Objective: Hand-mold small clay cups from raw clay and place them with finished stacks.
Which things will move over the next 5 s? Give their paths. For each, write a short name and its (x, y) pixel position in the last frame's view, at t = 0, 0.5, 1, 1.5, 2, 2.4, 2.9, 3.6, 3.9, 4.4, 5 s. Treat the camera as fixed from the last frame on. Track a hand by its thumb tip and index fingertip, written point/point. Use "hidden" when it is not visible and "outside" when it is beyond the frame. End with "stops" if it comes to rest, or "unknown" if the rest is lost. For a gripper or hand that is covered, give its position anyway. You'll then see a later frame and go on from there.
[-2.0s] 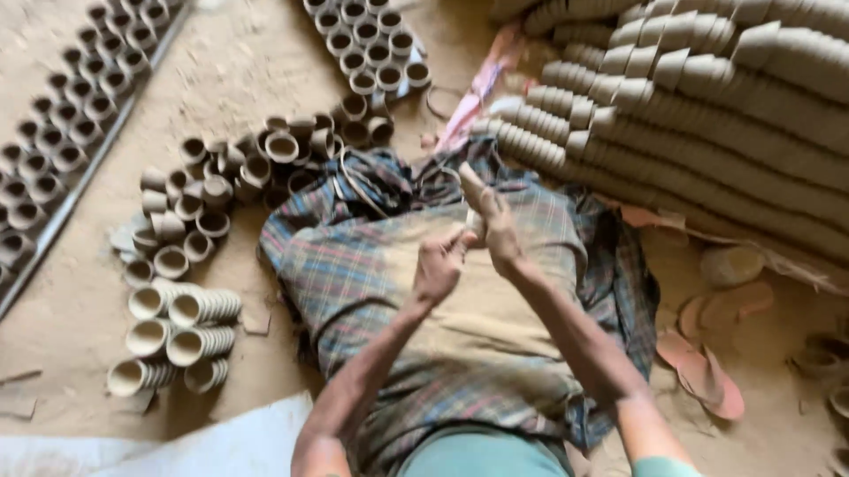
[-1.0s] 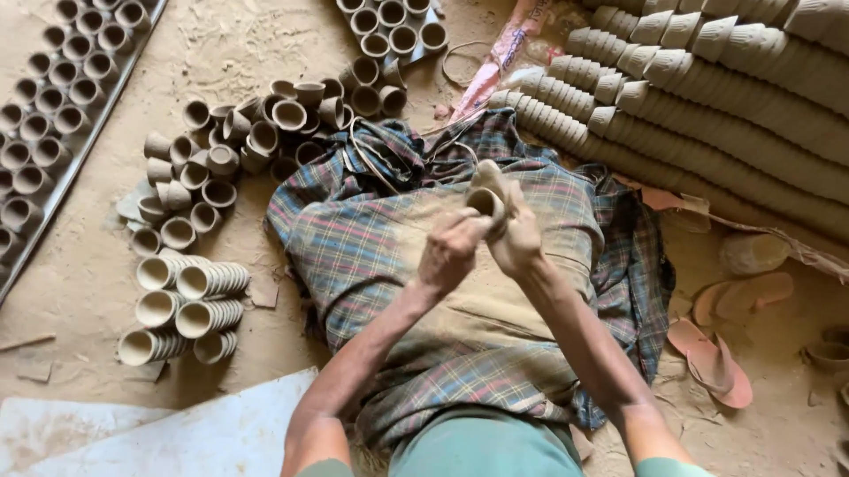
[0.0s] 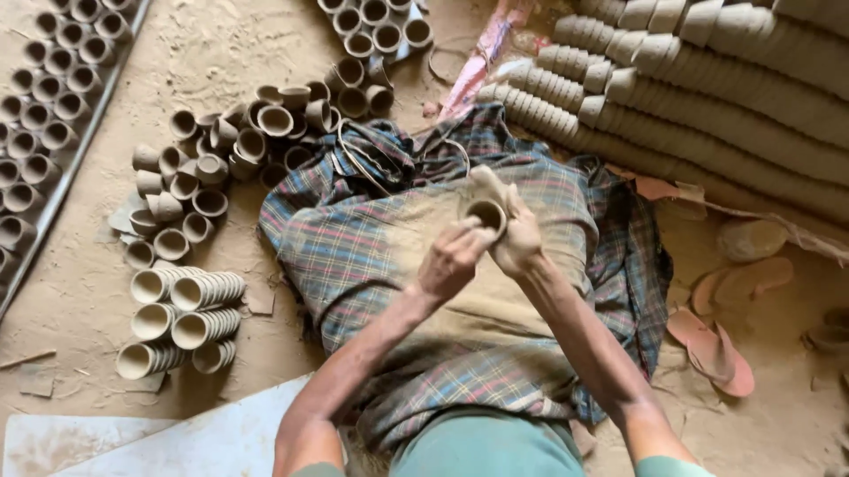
small clay cup: (486, 220) (470, 220) (468, 206) (465, 197) (454, 233) (452, 249) (442, 246) (471, 248) (460, 249) (476, 256) (451, 254)
flat clay-coated smoothing pad: (484, 196) (493, 208) (502, 206) (485, 214) (490, 232) (500, 233) (513, 237) (504, 245) (499, 238) (506, 241) (522, 252)
left hand: (483, 237)/(491, 233) (452, 221)/(468, 222) (464, 225)/(473, 218) (487, 228)/(477, 206) (431, 235)/(441, 230) (461, 272)/(452, 259) (426, 246)/(444, 235) (464, 241)/(473, 232) (438, 238)/(463, 241) (456, 248)/(478, 246) (451, 250)/(457, 243)
right hand: (516, 186)/(485, 170) (518, 191)/(485, 176) (520, 210)/(505, 189) (508, 199)/(477, 177) (515, 209)/(482, 199) (527, 211)/(497, 199) (536, 221)/(514, 207) (525, 226)/(492, 219) (530, 231)/(508, 208) (515, 224)/(508, 219) (550, 208)/(535, 228)

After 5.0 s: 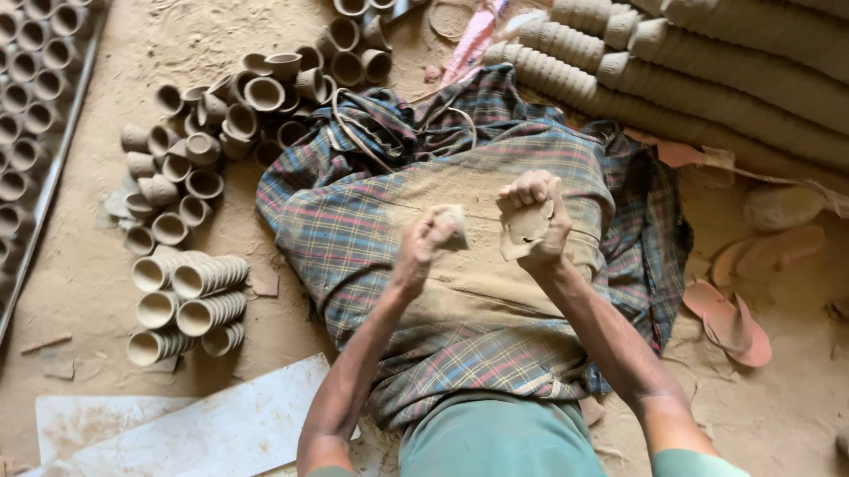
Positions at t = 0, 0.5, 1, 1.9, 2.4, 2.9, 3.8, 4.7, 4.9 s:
small clay cup: (450, 227) (519, 236) (509, 239) (507, 240) (502, 212) (511, 217) (501, 222) (479, 208) (460, 194)
flat clay-coated smoothing pad: (527, 225) (536, 246) (518, 239) (520, 240) (517, 221) (526, 223) (518, 221) (518, 212) (520, 213)
left hand: (449, 225)/(457, 213) (525, 254)/(516, 217) (509, 217)/(502, 214) (508, 222)/(505, 216) (507, 214)/(491, 195) (521, 214)/(502, 199) (509, 243)/(497, 215) (487, 206)/(469, 194) (442, 165)/(482, 189)
right hand: (559, 176)/(541, 198) (523, 185)/(516, 208) (531, 195)/(505, 209) (532, 186)/(496, 188) (514, 194)/(494, 183) (514, 167)/(476, 180) (507, 173)/(485, 184) (519, 162)/(511, 181) (523, 172)/(510, 187)

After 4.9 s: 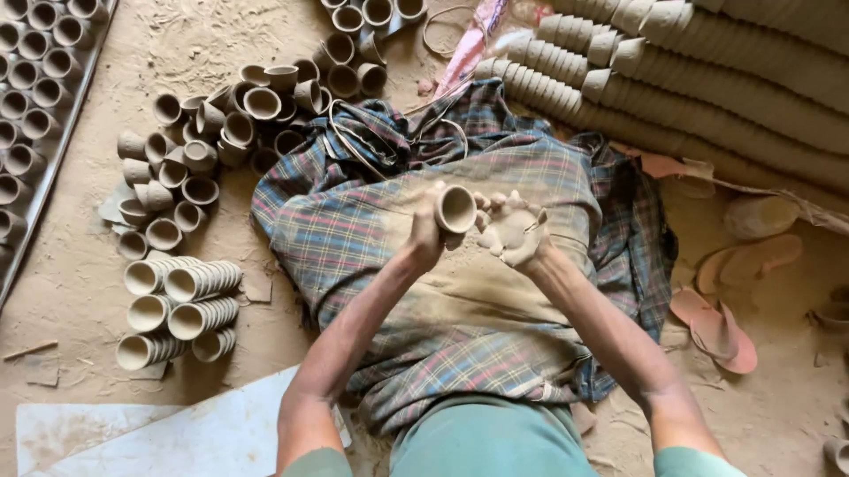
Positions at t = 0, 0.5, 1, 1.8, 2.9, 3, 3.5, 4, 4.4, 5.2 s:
small clay cup: (455, 209) (502, 238) (503, 236) (471, 224) (504, 218) (502, 219) (500, 222) (515, 225) (521, 231) (517, 233)
flat clay-coated smoothing pad: (513, 228) (515, 237) (508, 230) (498, 234) (521, 222) (520, 223) (509, 227) (526, 237) stops
left hand: (438, 181)/(476, 204) (508, 237)/(490, 222) (498, 219)/(501, 229) (447, 201)/(474, 211) (524, 235)/(497, 198) (518, 232)/(494, 199) (506, 234)/(503, 220) (516, 255)/(504, 205) (525, 250)/(515, 214) (504, 244)/(517, 214)
right hand: (515, 188)/(503, 202) (509, 186)/(490, 204) (530, 194)/(508, 210) (523, 197)/(509, 215) (530, 198)/(502, 177) (535, 201)/(507, 175) (523, 220)/(511, 178) (543, 213)/(521, 181) (544, 225)/(528, 187) (543, 221)/(510, 186)

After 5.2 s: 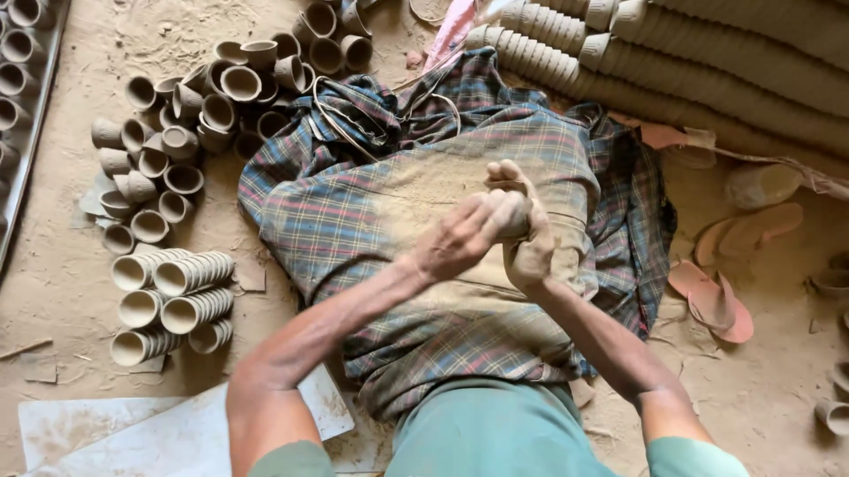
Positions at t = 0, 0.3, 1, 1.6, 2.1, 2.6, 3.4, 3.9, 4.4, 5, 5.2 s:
small clay cup: (511, 215) (504, 215) (503, 219) (518, 214) (507, 206) (507, 208) (447, 188) (440, 194) (451, 207) (448, 200) (447, 207)
flat clay-coated smoothing pad: (521, 223) (516, 224) (516, 228) hidden hidden hidden (497, 199) (513, 200) (509, 200) (508, 211) (517, 208)
left hand: (497, 226)/(511, 196) (484, 224)/(508, 205) (496, 231)/(515, 206) (520, 240)/(516, 190) (513, 235)/(509, 184) (512, 224)/(505, 187) (453, 201)/(453, 165) (434, 189)/(442, 192) (428, 182)/(460, 196) (422, 174)/(459, 193) (422, 177)/(454, 197)
right hand: (538, 202)/(503, 165) (529, 195)/(497, 169) (530, 194)/(498, 173) (543, 201)/(518, 162) (532, 186)/(506, 158) (531, 200)/(509, 160) (495, 186)/(487, 165) (505, 191)/(495, 171) (513, 189)/(505, 170) (526, 198)/(508, 190) (541, 190)/(530, 175)

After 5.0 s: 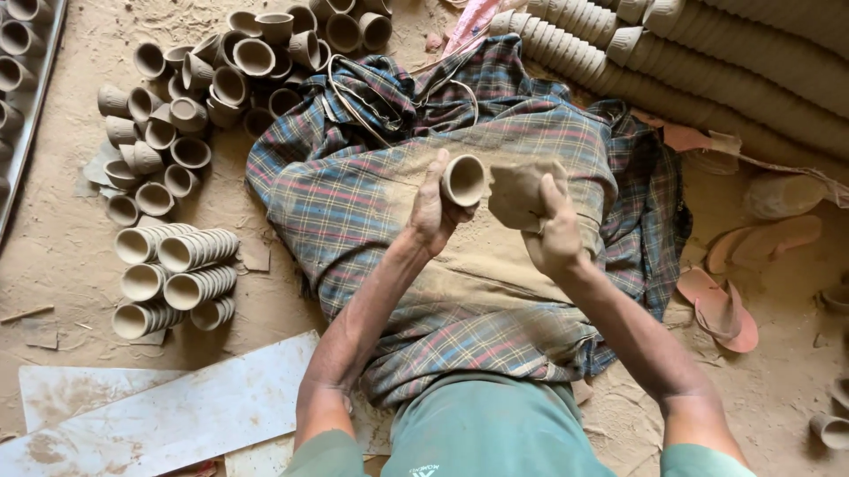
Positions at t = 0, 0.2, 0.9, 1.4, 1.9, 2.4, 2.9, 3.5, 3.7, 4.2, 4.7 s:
small clay cup: (463, 182) (461, 188) (480, 190) (482, 183) (489, 185) (489, 168) (493, 190) (488, 188) (489, 169) (493, 187) (498, 174)
flat clay-coated smoothing pad: (524, 195) (533, 193) (498, 203) (502, 209) (506, 205) (502, 197) (519, 211) (517, 207) (508, 192) (514, 203) (529, 200)
left hand: (438, 153)/(474, 174) (438, 156)/(469, 179) (465, 161)/(492, 177) (461, 146)/(488, 165) (480, 148)/(497, 165) (482, 149)/(501, 157) (502, 193)/(508, 173) (506, 197)/(508, 169) (483, 144)/(500, 155) (499, 189)/(505, 163) (484, 137)/(497, 153)
right hand: (544, 182)/(526, 174) (560, 175)/(548, 160) (476, 229)/(469, 212) (494, 211)/(482, 200) (487, 203)/(486, 193) (500, 203)/(490, 200) (517, 191)/(504, 197) (522, 186)/(505, 181) (495, 203)/(488, 196) (516, 185)/(503, 179) (499, 197)/(495, 188)

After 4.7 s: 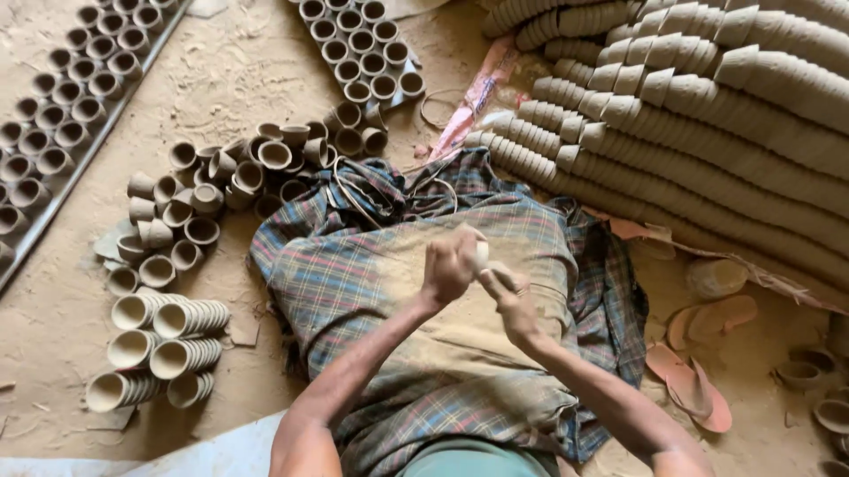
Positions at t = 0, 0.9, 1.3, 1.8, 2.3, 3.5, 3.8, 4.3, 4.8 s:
flat clay-coated smoothing pad: (503, 277) (502, 290) (504, 277) (496, 272) (502, 278) (496, 256) (488, 276) (497, 260) (493, 279)
left hand: (464, 225)/(475, 240) (486, 273)/(489, 255) (481, 235)/(492, 253) (474, 235)/(490, 245) (487, 264)/(491, 247) (465, 220)/(485, 237) (470, 241)/(472, 233) (475, 220)/(482, 237) (484, 264)/(483, 253)
right hand: (478, 275)/(474, 268) (496, 273)/(484, 278) (495, 279)/(484, 278) (497, 285)/(484, 283) (498, 268)/(486, 273) (473, 275)/(468, 257) (489, 258)/(472, 256) (482, 264)/(479, 258) (495, 260)/(479, 259)

